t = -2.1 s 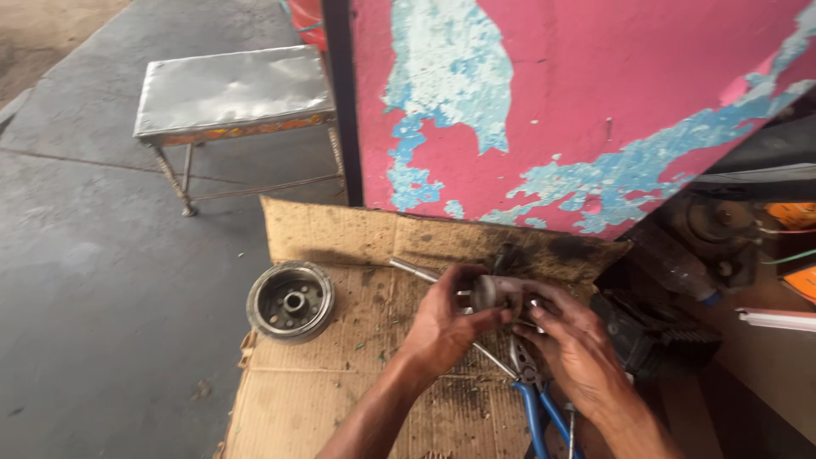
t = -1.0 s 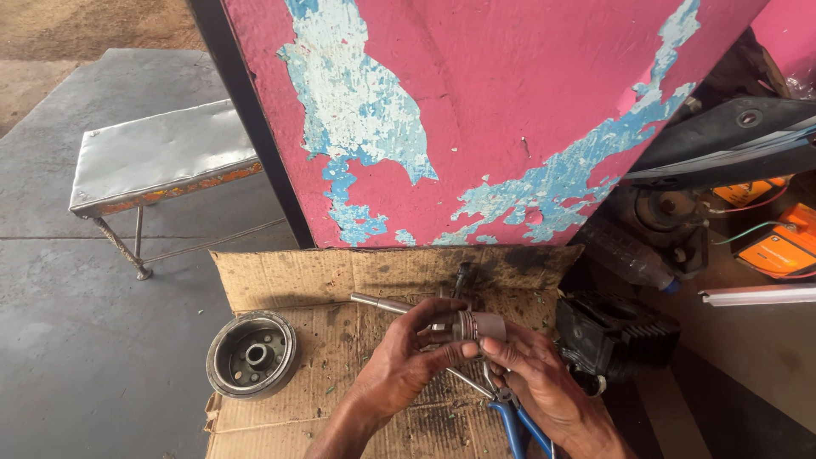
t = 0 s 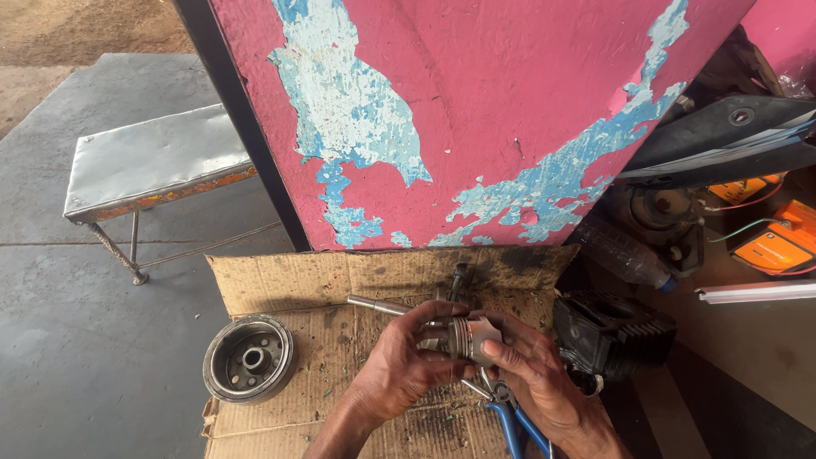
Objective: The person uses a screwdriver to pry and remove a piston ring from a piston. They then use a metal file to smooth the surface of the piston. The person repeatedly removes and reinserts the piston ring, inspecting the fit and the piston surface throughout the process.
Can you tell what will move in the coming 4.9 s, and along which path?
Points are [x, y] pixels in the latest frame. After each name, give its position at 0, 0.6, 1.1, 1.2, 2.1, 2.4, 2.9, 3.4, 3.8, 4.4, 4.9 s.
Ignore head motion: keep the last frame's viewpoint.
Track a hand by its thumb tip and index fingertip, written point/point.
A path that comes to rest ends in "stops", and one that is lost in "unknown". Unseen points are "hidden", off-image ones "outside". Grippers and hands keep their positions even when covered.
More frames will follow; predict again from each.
metal piston: [476, 339] [472, 338] [414, 298] [412, 302] [413, 318] [414, 328] [419, 326] [430, 333] [433, 337] [446, 341] [452, 345]
flat metal file blade: hidden hidden hidden hidden hidden hidden hidden [476, 324] [459, 335] [460, 324] [470, 337]
short steel piston pin: hidden hidden [478, 374] [470, 395] [468, 423] stops
left hand: [469, 374]/[465, 313] [468, 370]/[463, 309] [388, 278]/[419, 280] [388, 280]/[417, 278] [385, 291]/[423, 285] [386, 294]/[423, 295] [396, 302]/[422, 297] [403, 311]/[435, 313] [410, 317]/[445, 315] [439, 339]/[448, 325] [433, 337]/[452, 331]
right hand: [497, 342]/[467, 325] [501, 340]/[467, 334] [473, 385]/[463, 366] [466, 401]/[458, 379] [448, 402]/[445, 388] [449, 407]/[448, 392] [477, 393]/[479, 376] [496, 363]/[480, 310] [485, 377]/[478, 337] [484, 375]/[471, 320] [479, 381]/[468, 327]

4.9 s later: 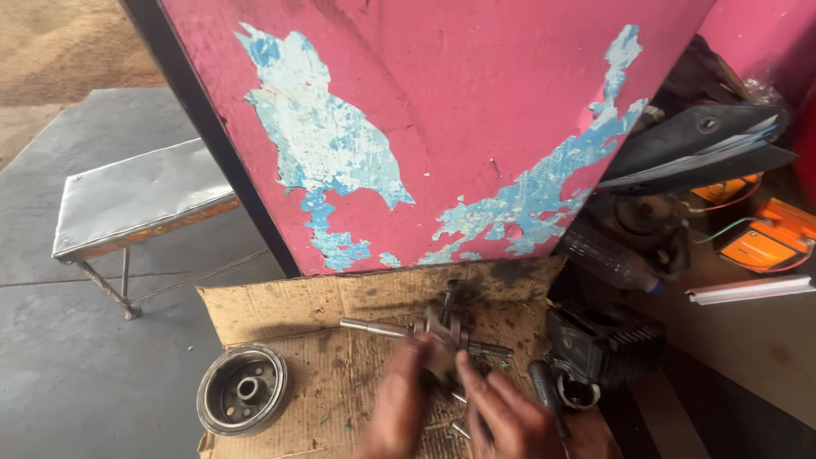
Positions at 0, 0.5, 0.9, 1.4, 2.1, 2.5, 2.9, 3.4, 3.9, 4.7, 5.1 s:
metal piston: [437, 353] [413, 344] [417, 341] [421, 342] [430, 341] [441, 349] [442, 349] [436, 339] [436, 355] [420, 350] [431, 356]
flat metal file blade: [453, 344] [504, 319] [451, 348] [452, 344] [456, 347] [455, 346] [454, 341] [496, 326] [464, 341] [448, 353] [444, 347]
left hand: [417, 346]/[437, 339] [386, 321]/[420, 325] [388, 317]/[428, 329] [398, 320]/[427, 323] [407, 324]/[427, 314] [437, 339]/[434, 325] [427, 335]/[430, 322] [415, 332]/[416, 315] [410, 326]/[420, 306] [395, 326]/[408, 315] [422, 342]/[419, 328]
right hand: [465, 388]/[450, 335] [520, 370]/[519, 327] [478, 394]/[472, 352] [480, 391]/[473, 348] [482, 392]/[474, 347] [480, 399]/[465, 341] [471, 403]/[462, 347] [512, 374]/[511, 338] [487, 389]/[478, 342] [471, 401]/[464, 356] [465, 410]/[464, 358]

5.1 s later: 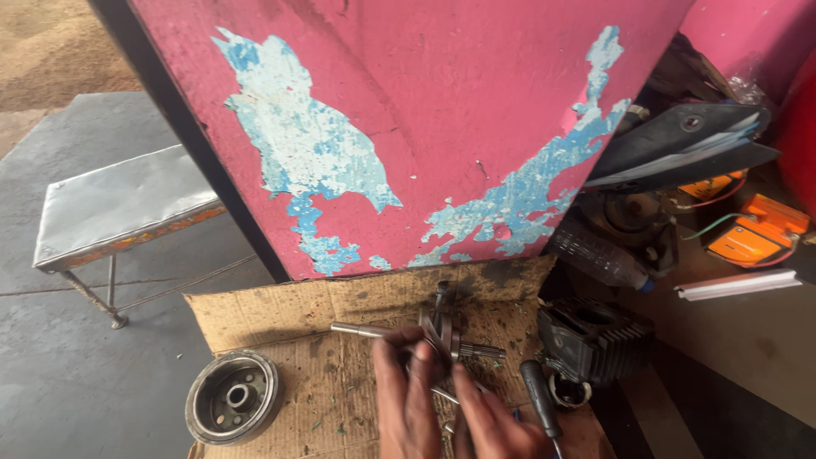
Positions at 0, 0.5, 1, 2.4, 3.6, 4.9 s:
metal piston: [431, 362] [430, 369] [425, 356] [457, 360] [421, 353] [419, 344]
flat metal file blade: [445, 353] [440, 357] [468, 346] [481, 311] [439, 338] [485, 333]
left hand: [422, 348]/[419, 334] [418, 350]/[418, 340] [402, 343]/[411, 327] [428, 341]/[429, 336] [411, 340]/[418, 338] [404, 335]/[412, 317]
right hand: [466, 416]/[464, 364] [462, 419]/[456, 366] [489, 409]/[480, 361] [460, 393]/[468, 319] [469, 415]/[458, 360] [513, 395]/[507, 348]

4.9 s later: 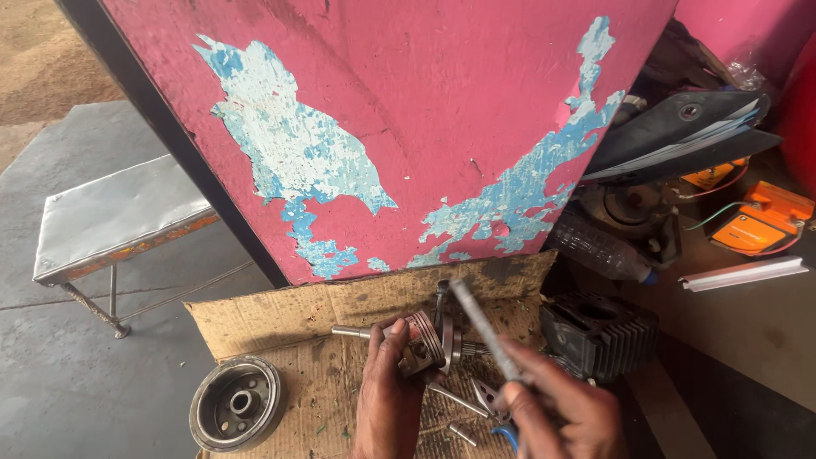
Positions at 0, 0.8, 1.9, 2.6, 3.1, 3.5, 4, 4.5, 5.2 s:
metal piston: [420, 344] [419, 346] [436, 360] [464, 369] [461, 358] [440, 337] [435, 337] [451, 356] [438, 349]
flat metal file blade: [486, 331] [449, 358] [459, 353] [484, 327] [502, 309] [474, 329] [461, 347] [460, 332] [514, 321]
left hand: [405, 335]/[412, 317] [408, 338]/[419, 313] [457, 389]/[419, 322] [470, 414]/[433, 308] [458, 362]/[454, 330] [453, 359]/[431, 310] [455, 363]/[429, 315] [469, 386]/[427, 312] [456, 384]/[403, 296]
right hand: [516, 394]/[509, 346] [482, 416]/[474, 370] [486, 401]/[472, 354] [487, 388]/[467, 341] [475, 391]/[478, 330] [509, 389]/[501, 336] [491, 406]/[480, 354] [485, 396]/[479, 347] [522, 368]/[514, 339]

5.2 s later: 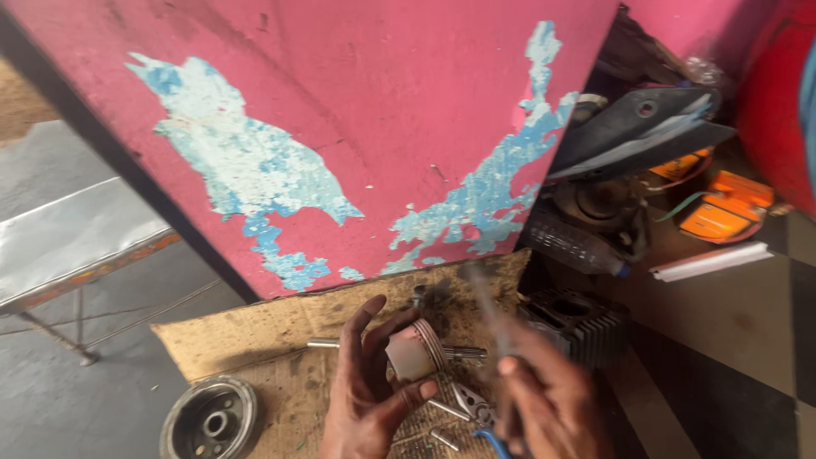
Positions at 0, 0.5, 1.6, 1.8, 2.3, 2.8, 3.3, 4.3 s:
metal piston: [414, 352] [443, 371] [416, 346] [428, 357] [414, 363] [409, 357] [433, 362] [408, 336]
flat metal file blade: [492, 319] [461, 326] [442, 346] [443, 325] [439, 341] [445, 357] [454, 315] [441, 335]
left hand: [433, 387]/[378, 300] [449, 400]/[414, 307] [434, 368]/[409, 312] [448, 389]/[422, 327] [438, 395]/[419, 335] [430, 387]/[415, 329] [440, 406]/[422, 347] [422, 360]/[401, 310]
right hand: [501, 365]/[494, 337] [459, 390]/[447, 346] [462, 407]/[459, 358] [465, 381]/[459, 328] [463, 387]/[449, 334] [475, 394]/[457, 354] [455, 387]/[437, 340] [476, 390]/[463, 335]

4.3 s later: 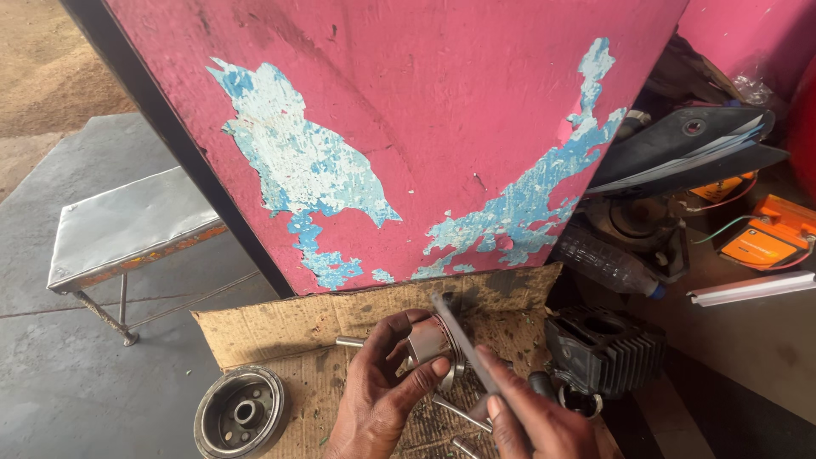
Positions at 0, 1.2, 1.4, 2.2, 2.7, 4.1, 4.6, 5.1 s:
metal piston: [432, 343] [410, 332] [408, 333] [423, 353] [422, 362] [420, 365] [440, 367] [459, 364]
flat metal file blade: [463, 344] hidden hidden [453, 358] [453, 357] [455, 345] [483, 338] [492, 322]
left hand: [446, 368]/[425, 317] [428, 355]/[400, 310] [423, 356]/[395, 312] [441, 393]/[410, 319] [441, 398]/[413, 320] [436, 390]/[403, 315] [447, 408]/[419, 313] [453, 389]/[448, 334]
right hand: [496, 402]/[485, 346] [781, 305]/[781, 275] outside/[815, 288] [477, 416]/[473, 373] [478, 420]/[479, 378] [473, 406]/[471, 359] [487, 370]/[468, 332] [479, 394]/[477, 331]

